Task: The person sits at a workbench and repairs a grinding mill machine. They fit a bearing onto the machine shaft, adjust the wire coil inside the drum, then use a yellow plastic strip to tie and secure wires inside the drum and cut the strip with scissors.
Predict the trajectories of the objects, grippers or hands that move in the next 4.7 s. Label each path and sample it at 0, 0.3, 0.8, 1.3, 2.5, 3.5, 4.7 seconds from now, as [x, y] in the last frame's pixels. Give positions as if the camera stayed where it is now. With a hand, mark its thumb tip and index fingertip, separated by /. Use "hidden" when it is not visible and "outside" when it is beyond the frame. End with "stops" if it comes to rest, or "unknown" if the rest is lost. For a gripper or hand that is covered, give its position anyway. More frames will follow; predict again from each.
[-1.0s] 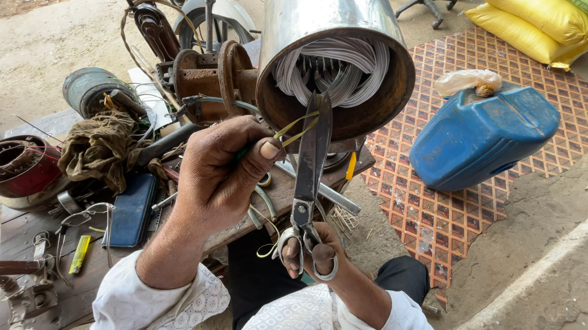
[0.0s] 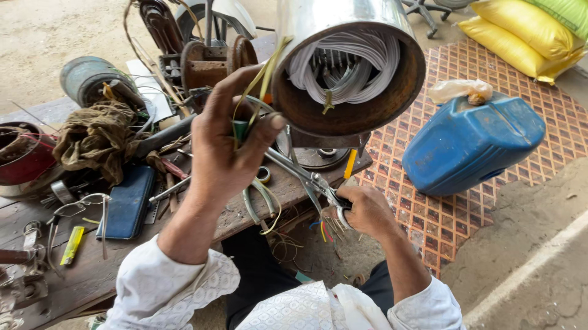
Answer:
large metal scissors: [322, 186] [350, 223] [330, 171] [321, 165] stops
yellow plastic strip: [262, 78] [243, 99] [295, 87] [319, 72] [324, 69] [294, 202] [373, 233]
small green tool: [239, 128] [196, 136] [253, 118] hidden [270, 72] hidden [301, 223]
left hand: [276, 118]/[260, 78] [249, 120]/[228, 73] [302, 113]/[261, 46] [288, 77]/[302, 9] [309, 50]/[314, 9] [267, 176]/[285, 175] [324, 220]/[321, 215]
right hand: [326, 215]/[341, 205] [353, 247]/[359, 236] [329, 192]/[348, 185] [350, 153]/[353, 146] [325, 211]/[329, 206] [364, 242]/[354, 240] [453, 242]/[436, 243]

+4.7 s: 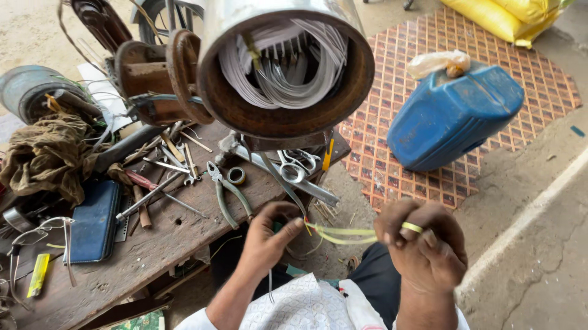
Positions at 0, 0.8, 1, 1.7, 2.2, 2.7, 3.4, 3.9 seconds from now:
yellow plastic strip: [349, 233] [321, 234] [321, 226] [307, 225] [309, 212] [337, 228] [355, 140] [342, 141]
small green tool: [277, 226] [287, 237] [276, 234] hidden hidden [225, 186] hidden hidden
left hand: [300, 221]/[298, 215] [315, 240]/[314, 228] [304, 230]/[301, 221] [296, 231]/[295, 220] [281, 206]/[288, 199] [252, 178]/[256, 152] [261, 165]/[269, 135] [232, 153]/[236, 123]
right hand: [427, 240]/[410, 242] [317, 239]/[327, 223] [316, 234]/[320, 210] [317, 222]/[313, 207] [325, 217]/[323, 202] [371, 218]/[387, 212] [364, 173]/[372, 177] [362, 156]/[372, 160]

